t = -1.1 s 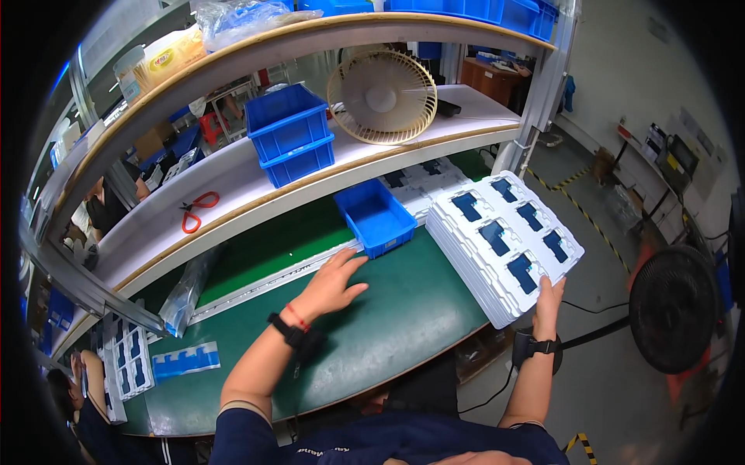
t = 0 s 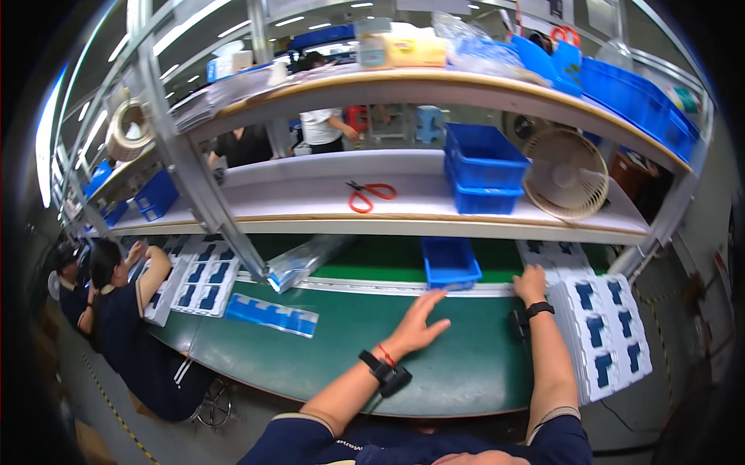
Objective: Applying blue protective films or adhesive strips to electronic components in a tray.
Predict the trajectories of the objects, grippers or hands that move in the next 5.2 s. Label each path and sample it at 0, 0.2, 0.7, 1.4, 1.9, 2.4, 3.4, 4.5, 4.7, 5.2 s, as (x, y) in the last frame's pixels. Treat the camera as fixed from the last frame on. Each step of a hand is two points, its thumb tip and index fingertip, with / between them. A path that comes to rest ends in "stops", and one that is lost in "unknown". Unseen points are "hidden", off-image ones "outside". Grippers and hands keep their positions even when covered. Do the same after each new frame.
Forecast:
white tray with four dark blue components: (554, 258) (541, 252) (553, 254) (558, 261) (602, 312) (605, 320) (597, 319) stops
left hand: (441, 322)/(439, 293) (425, 329)/(425, 309) (429, 328)/(432, 324) (428, 332)/(430, 329) (420, 330)/(423, 327) (415, 328)/(419, 326) (315, 373)/(311, 365) (298, 377)/(295, 370) stops
right hand: (511, 278)/(522, 270) (516, 272)/(520, 268) (524, 261)/(525, 251) (554, 281)/(549, 271) (594, 360)/(594, 339) (576, 373)/(592, 352) (568, 372)/(592, 352) (580, 360)/(596, 353) stops

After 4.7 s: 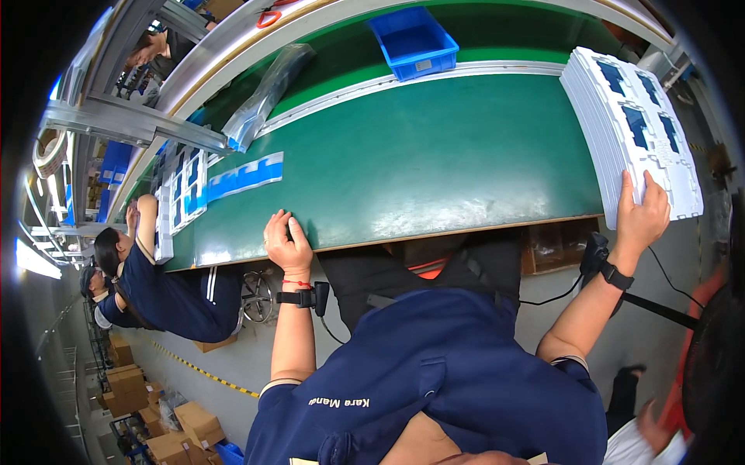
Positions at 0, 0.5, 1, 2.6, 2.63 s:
white tray with four dark blue components: (644, 126) (644, 126) (644, 126) (651, 142) (649, 142)
stack of white component trays: (625, 137) (625, 137) (625, 137) (670, 147) (667, 147)
left hand: (291, 221)/(288, 215) (294, 225)/(290, 218) (288, 228)/(286, 220) (560, 75)/(543, 62) (560, 82)/(545, 74)
right hand: (628, 174)/(646, 172) (630, 175)/(646, 176) (622, 184)/(644, 175) (640, 216)/(663, 218) (642, 215)/(662, 213)

